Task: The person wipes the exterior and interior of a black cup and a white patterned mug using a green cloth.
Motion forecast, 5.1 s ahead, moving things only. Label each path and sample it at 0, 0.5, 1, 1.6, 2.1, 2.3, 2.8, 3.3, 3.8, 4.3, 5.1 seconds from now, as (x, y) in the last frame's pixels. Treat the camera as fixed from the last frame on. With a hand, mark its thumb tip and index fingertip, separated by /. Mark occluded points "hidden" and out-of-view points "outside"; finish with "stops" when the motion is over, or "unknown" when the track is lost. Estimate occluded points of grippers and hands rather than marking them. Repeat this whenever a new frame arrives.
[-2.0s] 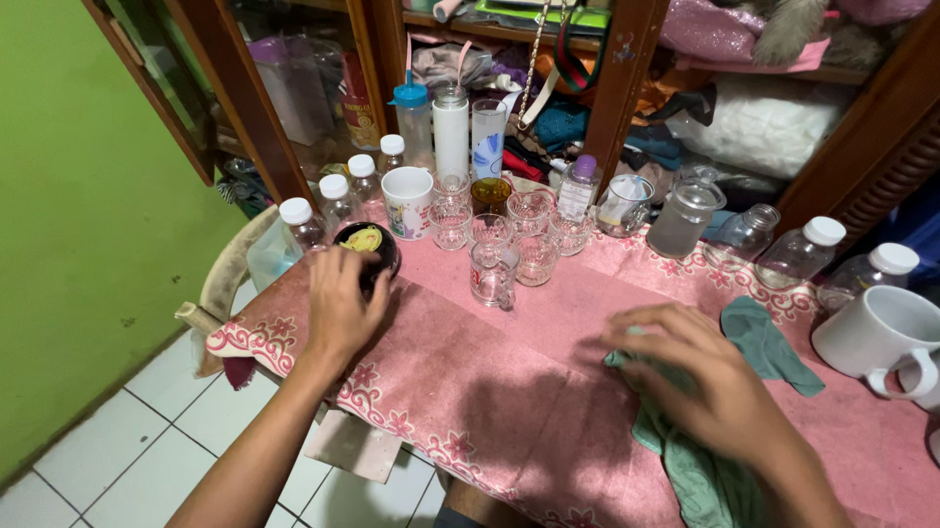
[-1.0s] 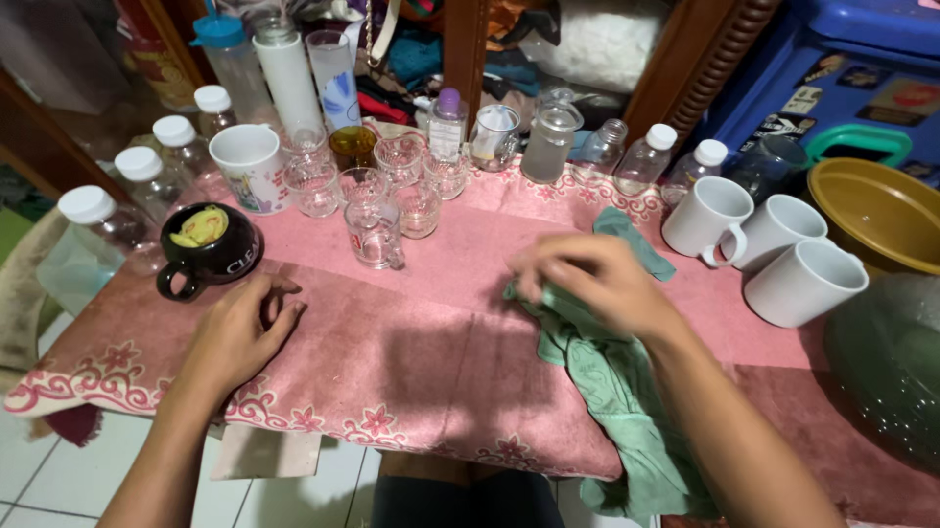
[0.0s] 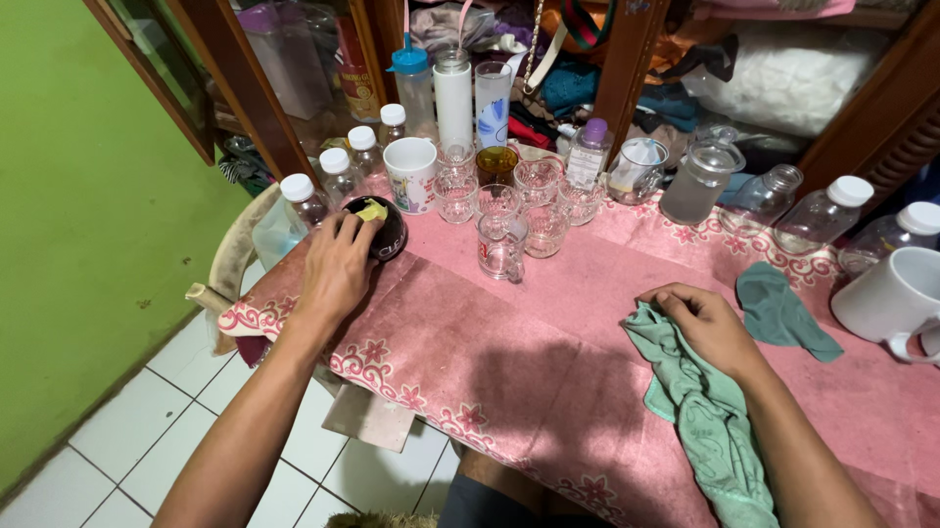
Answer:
white patterned mug: (411, 175) (411, 175) (411, 175) (414, 166) (413, 141) (413, 107) (657, 215) (650, 243) (643, 248) (662, 251) (665, 257)
small dark green cloth: (780, 311) (780, 311) (780, 311) (780, 311) (780, 311) (780, 311) (780, 311) (757, 281) (757, 291) (670, 269) (659, 280)
left hand: (369, 257)/(376, 220) (369, 248)/(381, 214) (382, 258)/(379, 211) (403, 179)/(407, 177) (400, 157)/(405, 157) (403, 118)/(407, 121) (642, 200)/(640, 181) (636, 234)/(633, 229) (615, 225)/(634, 230) (655, 267)/(676, 274) (637, 238)/(694, 251)
right hand: (660, 298)/(643, 301) (660, 299)/(641, 301) (659, 298)/(641, 301) (658, 299)/(640, 304) (656, 296)/(641, 301) (655, 299)/(642, 304) (644, 341)/(639, 343) (734, 303)/(761, 287) (817, 268)/(801, 276) (679, 281)/(679, 270) (667, 281)/(677, 234)

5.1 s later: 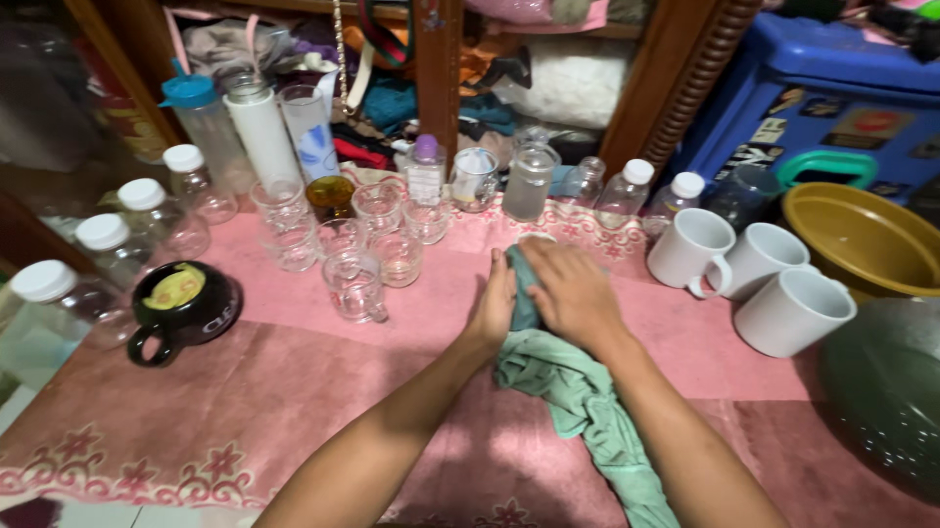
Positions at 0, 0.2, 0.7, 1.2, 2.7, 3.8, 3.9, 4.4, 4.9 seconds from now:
white patterned mug: (521, 264) (525, 274) (520, 266) (537, 286) (549, 288) (547, 297) (539, 301) (549, 295) (549, 296)
small dark green cloth: (521, 286) (556, 281) (539, 286) (559, 285) (587, 291) (573, 295) (543, 270) (580, 304) (577, 294)
left hand: (493, 252)/(543, 252) (485, 249)/(541, 253) (519, 268)/(526, 264) (506, 256)/(549, 268) (517, 261)/(542, 271) (543, 272)/(540, 291) (534, 264)/(533, 273) (531, 269)/(542, 279) (525, 264)/(544, 283)
right hand: (528, 290)/(526, 244) (572, 263)/(566, 248) (546, 273)/(542, 244) (580, 265)/(573, 249) (613, 247)/(588, 259) (576, 264)/(559, 268) (557, 284)/(546, 258) (578, 264)/(559, 272) (570, 260)/(551, 246)

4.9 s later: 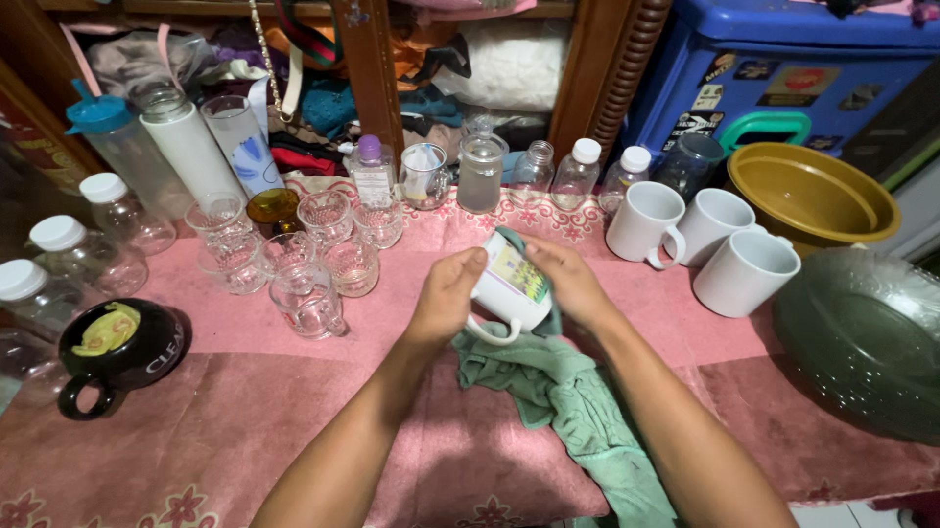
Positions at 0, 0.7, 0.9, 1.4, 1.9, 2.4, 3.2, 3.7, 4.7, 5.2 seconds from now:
white patterned mug: (510, 285) (462, 243) (478, 246) (462, 242) (472, 256) (459, 255) (466, 274) (451, 268) (457, 285) (495, 304)
large light green cloth: (573, 403) (573, 403) (573, 403) (573, 403) (573, 403) (573, 403) (545, 384) (525, 367) (526, 376) (555, 369)
small dark green cloth: (538, 279) (504, 239) (510, 278) (531, 261) (549, 247) (558, 262) stops
left hand: (482, 255)/(504, 272) (410, 243)/(438, 229) (428, 241)/(456, 237) (452, 239)/(452, 227) (476, 251)/(470, 252) (436, 231)/(438, 236) (445, 239)/(465, 248) (413, 232)/(437, 251) (434, 241)/(456, 255) (487, 266)/(491, 263)
right hand: (527, 246)/(507, 234) (506, 265)/(507, 222) (515, 253)/(511, 217) (543, 235)/(526, 243) (545, 242)/(563, 216) (508, 344)/(508, 339) (492, 292)/(475, 270) (482, 290)/(471, 253) (483, 299)/(461, 271) (527, 255)/(505, 257)

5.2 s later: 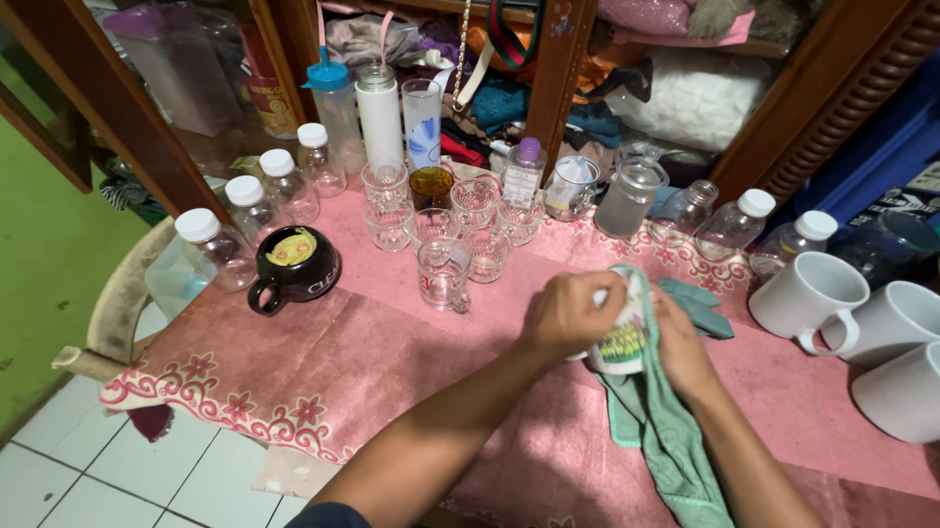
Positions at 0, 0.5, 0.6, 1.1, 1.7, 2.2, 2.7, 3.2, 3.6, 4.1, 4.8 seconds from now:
white patterned mug: (618, 331) (623, 348) (629, 360) (596, 336) (626, 311) (612, 319) (581, 297) (601, 280) (607, 299) (612, 341) (619, 312)
large light green cloth: (661, 418) (659, 418) (670, 424) (640, 419) (661, 417) (638, 417) (631, 418) (641, 420) (659, 400) (667, 450) (650, 437)
left hand: (623, 291)/(625, 290) (643, 303)/(636, 305) (655, 314)/(644, 318) (601, 257)/(600, 286) (608, 254)/(603, 278) (626, 283)/(616, 299) (579, 244)/(586, 264) (633, 293)/(602, 305) (574, 243)/(578, 278) (602, 271)/(598, 309) (592, 253)/(592, 271)
right hand: (658, 294)/(630, 289) (660, 307)/(651, 260) (676, 295)/(636, 274) (611, 324)/(612, 277) (662, 309)/(635, 276) (631, 316)/(641, 267) (596, 330)/(591, 283) (650, 298)/(618, 303) (733, 284)/(698, 266) (650, 296)/(619, 306) (664, 293)/(641, 287)

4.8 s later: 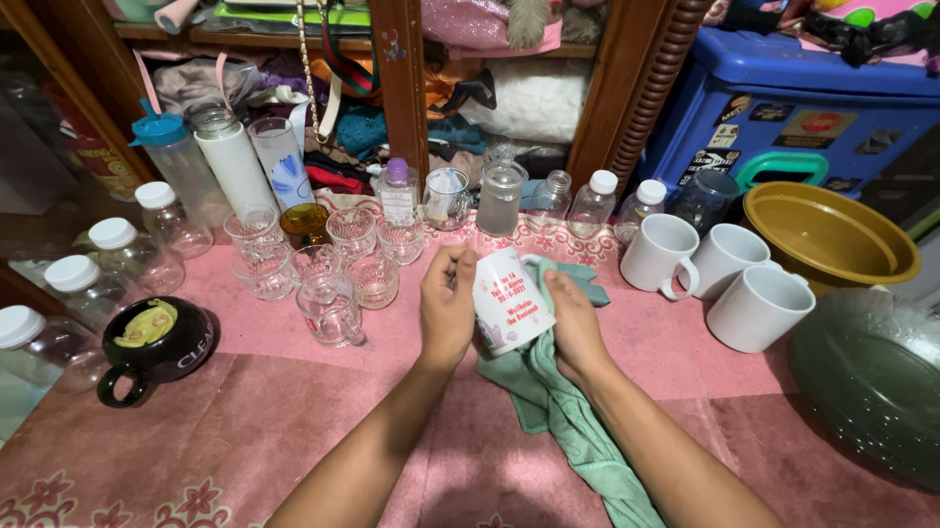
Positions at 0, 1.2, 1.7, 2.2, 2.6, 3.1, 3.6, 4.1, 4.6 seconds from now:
white patterned mug: (510, 302) (514, 276) (515, 274) (534, 279) (514, 284) (537, 278) (512, 289) (531, 278) (503, 247)
large light green cloth: (564, 408) (570, 395) (574, 403) (579, 402) (588, 416) (595, 414) (594, 424) (591, 414) (584, 393)
left hand: (471, 255)/(477, 271) (524, 323)/(501, 235) (471, 254)/(509, 269) (535, 324)/(514, 239) (462, 251)/(518, 291) (518, 317)/(502, 240) (469, 257)/(518, 313) (520, 319)/(493, 241) (500, 294)/(459, 222)
right hand: (544, 276)/(525, 275) (554, 286)/(534, 298) (538, 318)/(533, 313) (589, 260)/(561, 252) (552, 312)/(554, 319) (587, 263)/(550, 276) (537, 316)/(537, 317) (577, 269)/(544, 295) (585, 251)/(563, 261)

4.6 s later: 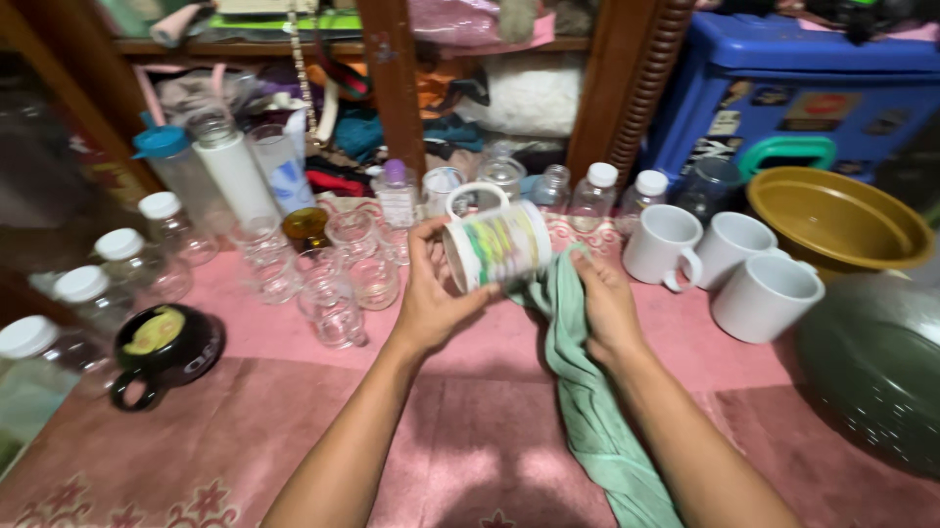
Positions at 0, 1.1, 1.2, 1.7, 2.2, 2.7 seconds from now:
white patterned mug: (498, 245) (548, 304) (547, 322) (517, 386) (271, 371) (256, 350)
large light green cloth: (585, 389) (597, 436) stops
left hand: (496, 292)/(453, 222) (512, 298)/(466, 204) (493, 292)/(473, 239) (484, 399)/(486, 388) (273, 406)/(264, 384) (261, 365)/(256, 364)
right hand: (583, 246)/(561, 256) (578, 317)/(569, 239) (590, 310)/(536, 263) (565, 352)/(482, 326) (515, 317)/(488, 331) (514, 313)/(487, 332)

